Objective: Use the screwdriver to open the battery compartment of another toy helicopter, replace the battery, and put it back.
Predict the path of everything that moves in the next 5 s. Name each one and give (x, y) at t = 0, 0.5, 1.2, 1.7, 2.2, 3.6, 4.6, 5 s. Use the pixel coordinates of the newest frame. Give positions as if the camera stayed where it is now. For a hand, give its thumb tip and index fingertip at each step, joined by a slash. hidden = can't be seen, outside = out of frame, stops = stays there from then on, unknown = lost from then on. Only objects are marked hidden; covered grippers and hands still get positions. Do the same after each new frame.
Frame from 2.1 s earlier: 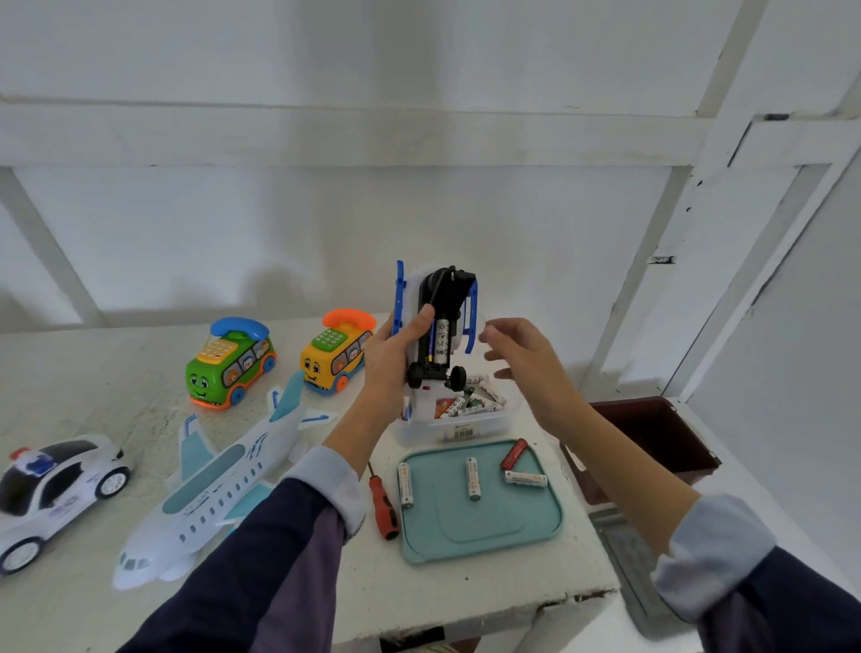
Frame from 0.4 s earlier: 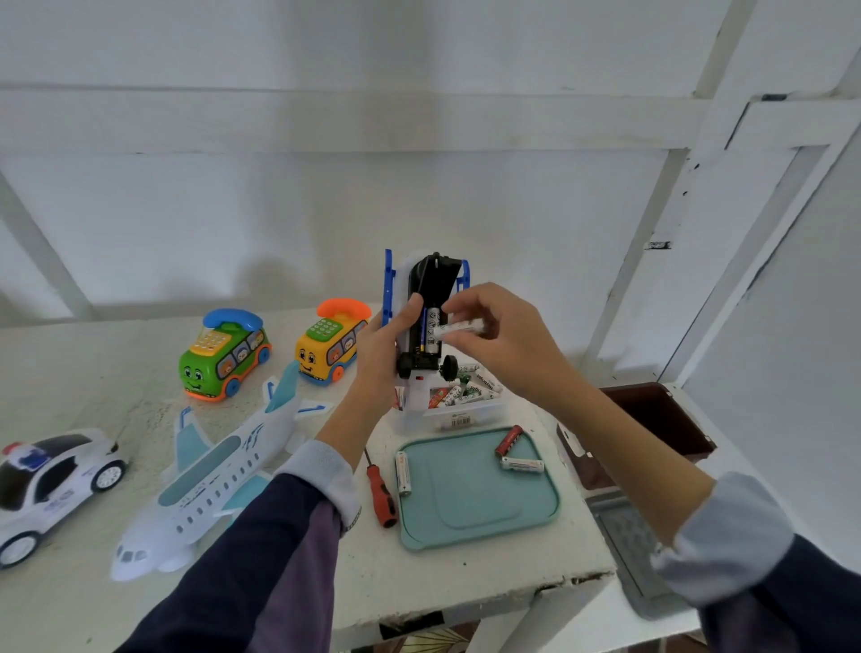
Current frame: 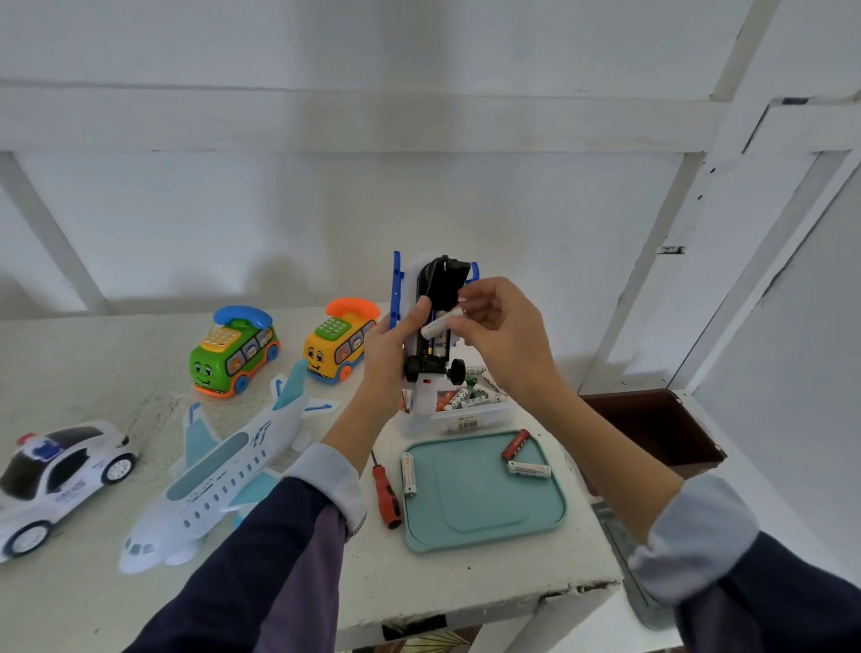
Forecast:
white and blue toy helicopter: (435, 320) (434, 321) (431, 314) (434, 318) (432, 320) (424, 318) (356, 262) (234, 275)
white AA battery: (443, 323) (434, 331) (425, 338) (429, 335) (426, 333) hidden hidden hidden
left hand: (427, 301)/(436, 312) (429, 303)/(438, 309) (424, 301)/(431, 319) (426, 301)/(433, 316) (424, 301)/(430, 309) (415, 302)/(425, 307) (358, 255)/(356, 260) (234, 262)/(235, 262)
right hand: (450, 318)/(458, 294) (434, 307)/(442, 301) (433, 324)/(426, 329) (432, 330)/(447, 329) (483, 258)/(477, 242) (424, 357)/(430, 345) (436, 318)/(422, 317) (342, 451)/(380, 442)

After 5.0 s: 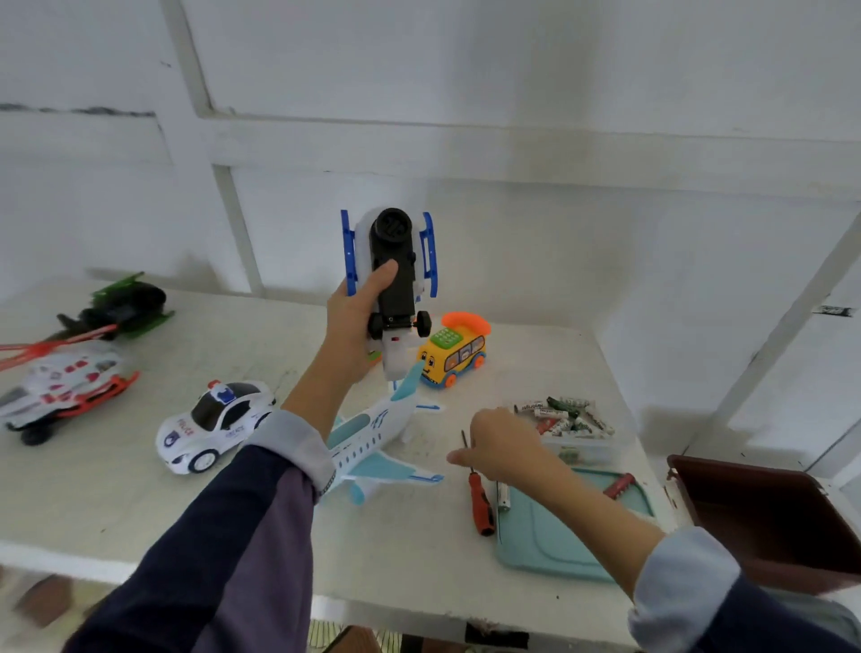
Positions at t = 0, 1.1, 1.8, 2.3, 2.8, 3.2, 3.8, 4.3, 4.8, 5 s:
white and blue toy helicopter: (391, 279) (435, 294) (465, 302) (468, 307) (476, 311) (455, 304) (450, 296) (463, 296) (466, 299) (468, 301)
red-handled screwdriver: (476, 486) (551, 335) (542, 359) (541, 362) (542, 362) (541, 344) (536, 339) (552, 333) (551, 338) (554, 344)
left hand: (394, 268)/(394, 268) (441, 284)/(428, 277) (471, 288)/(455, 273) (475, 293)/(457, 279) (497, 301)/(463, 274) (486, 291)/(437, 273) (463, 288)/(428, 269) (475, 285)/(446, 267) (474, 287)/(448, 271) (479, 290)/(451, 273)
right hand: (448, 450)/(485, 450) (548, 339)/(551, 341) (538, 363)/(546, 362) (538, 366)/(543, 365) (538, 358)/(543, 363) (564, 336)/(571, 310) (543, 333)/(565, 303) (562, 319)/(588, 291) (557, 342)/(575, 314) (560, 323)/(577, 327)

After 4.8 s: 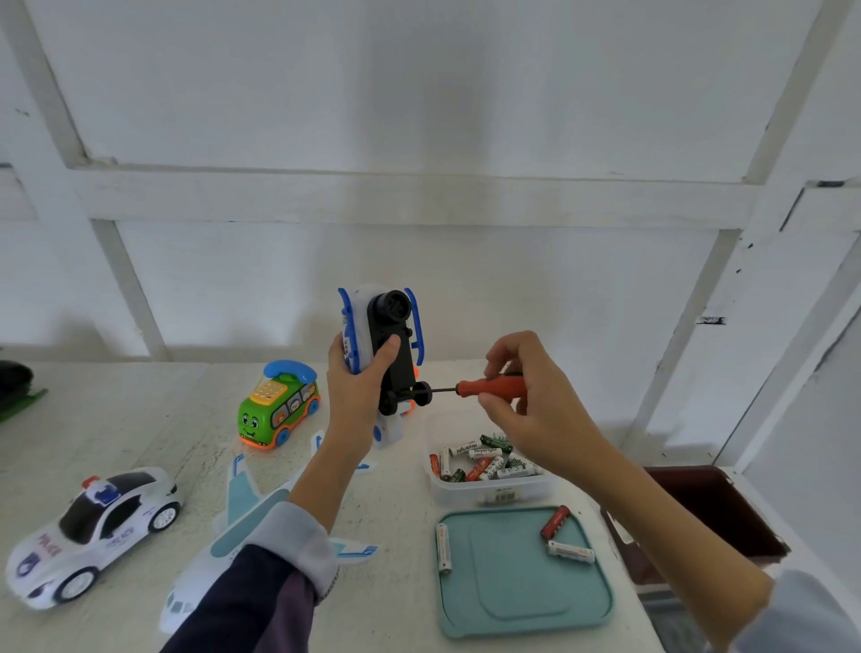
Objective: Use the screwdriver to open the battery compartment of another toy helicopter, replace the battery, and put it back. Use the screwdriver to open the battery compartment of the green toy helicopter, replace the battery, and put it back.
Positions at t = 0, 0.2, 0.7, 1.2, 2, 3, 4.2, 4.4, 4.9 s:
white and blue toy helicopter: (383, 350) (386, 353) (388, 342) (442, 351) (389, 341) (121, 395) (122, 410) stops
red-handled screwdriver: (467, 389) (471, 394) (494, 391) (482, 300) (452, 305) (153, 325) (92, 343) (78, 344) (115, 360)
green toy helicopter: (13, 384) (13, 384) (13, 384) (13, 384) (13, 384) (13, 384) (13, 384) (13, 384) outside
left hand: (390, 338)/(363, 322) (395, 340)/(366, 324) (396, 329)/(376, 322) (397, 302)/(428, 328) (376, 307)/(370, 313) (138, 388)/(98, 361) (13, 328)/outside outside (7, 394)/outside
right hand: (474, 392)/(486, 364) (474, 372)/(491, 375) (502, 377)/(523, 432) (445, 350)/(482, 347) (412, 352)/(423, 340) (139, 340)/(137, 350) (76, 361)/(81, 372) (65, 363)/(66, 373) (104, 379)/(103, 391)

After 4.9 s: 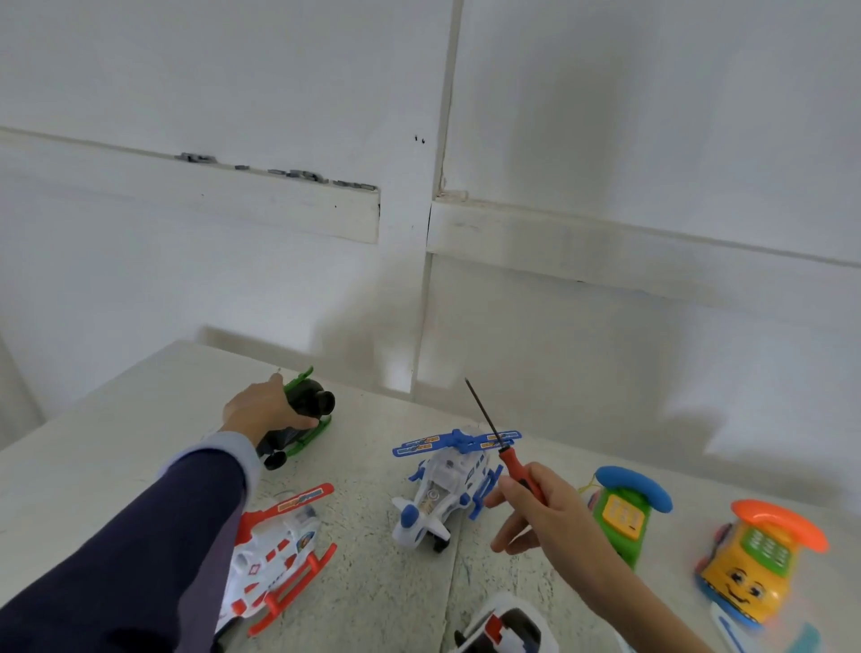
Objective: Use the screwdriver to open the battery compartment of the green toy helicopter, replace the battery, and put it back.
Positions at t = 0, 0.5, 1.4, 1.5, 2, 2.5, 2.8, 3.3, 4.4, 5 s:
red-handled screwdriver: (507, 454) (508, 439) outside outside outside outside outside outside outside outside
green toy helicopter: (291, 417) (285, 358) (785, 433) (838, 463) outside outside outside outside outside outside
left hand: (317, 422)/(279, 388) (319, 354)/(278, 347) (833, 433)/(738, 389) outside/(779, 413) outside/(845, 457) outside/(842, 469) outside/(845, 471) outside/(860, 481) outside/(804, 461) outside/(844, 458)
right hand: (498, 478)/(492, 490) (503, 464)/(494, 472) outside outside outside outside outside outside outside outside

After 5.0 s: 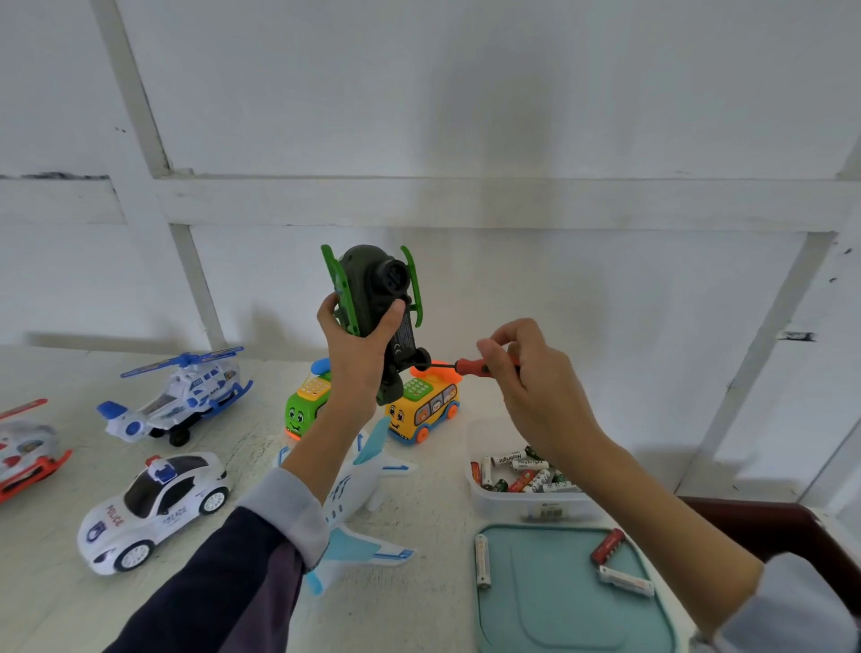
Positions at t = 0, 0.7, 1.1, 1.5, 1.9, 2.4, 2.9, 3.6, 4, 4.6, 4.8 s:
red-handled screwdriver: (464, 366) (468, 366) (470, 375) (470, 393) (477, 395) (506, 383) (504, 394) stops
green toy helicopter: (375, 314) (381, 307) (369, 299) (381, 302) (392, 318) (416, 342) (430, 344) (423, 351) (417, 348) stops
left hand: (398, 304)/(352, 293) (412, 309)/(351, 281) (408, 299)/(340, 275) (413, 305)/(348, 279) (408, 305)/(367, 293) (425, 320)/(422, 322) (440, 318)/(427, 318) (431, 317)/(418, 327) (420, 306)/(421, 325) (420, 338)/(422, 329) (422, 340)/(414, 327)
right hand: (477, 336)/(487, 341) (474, 364)/(477, 339) (485, 371)/(485, 359) (482, 371)/(482, 384) (471, 398)/(466, 378) (492, 374)/(501, 377) (496, 388)/(504, 394) (496, 400)/(527, 421) (497, 388)/(517, 417) (504, 378)/(515, 414) (500, 387)/(516, 417)

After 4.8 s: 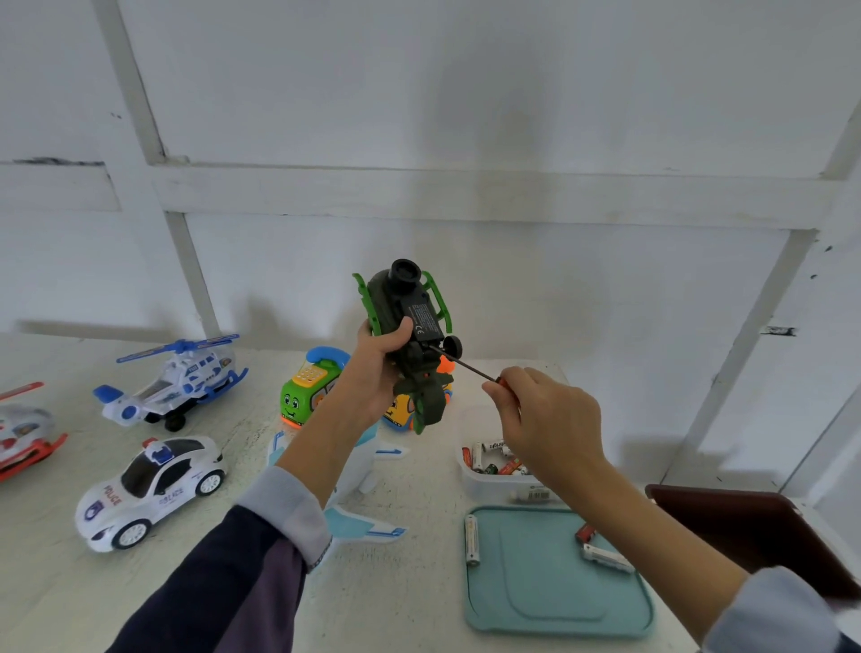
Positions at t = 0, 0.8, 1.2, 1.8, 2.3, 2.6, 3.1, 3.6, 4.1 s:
red-handled screwdriver: (496, 381) (503, 377) (499, 380) (487, 384) (487, 390) (490, 396) (492, 400) (504, 395) hidden
green toy helicopter: (410, 331) (419, 341) (422, 344) (418, 339) (420, 350) (424, 361) (416, 349) (417, 352) (439, 362)
left hand: (416, 326)/(409, 315) (422, 325)/(420, 325) (418, 327)/(425, 329) (410, 322)/(435, 335) (412, 334)/(430, 342) (417, 341)/(431, 349) (402, 323)/(437, 344) (406, 329)/(440, 349) (430, 341)/(461, 347)
right hand: (491, 369)/(506, 400) (497, 369)/(523, 395) (488, 363)/(513, 385) (481, 379)/(499, 404) (476, 376)/(504, 399) (479, 380)/(505, 399) (491, 384)/(507, 419) (501, 389)/(517, 411) (490, 362)/(474, 332)

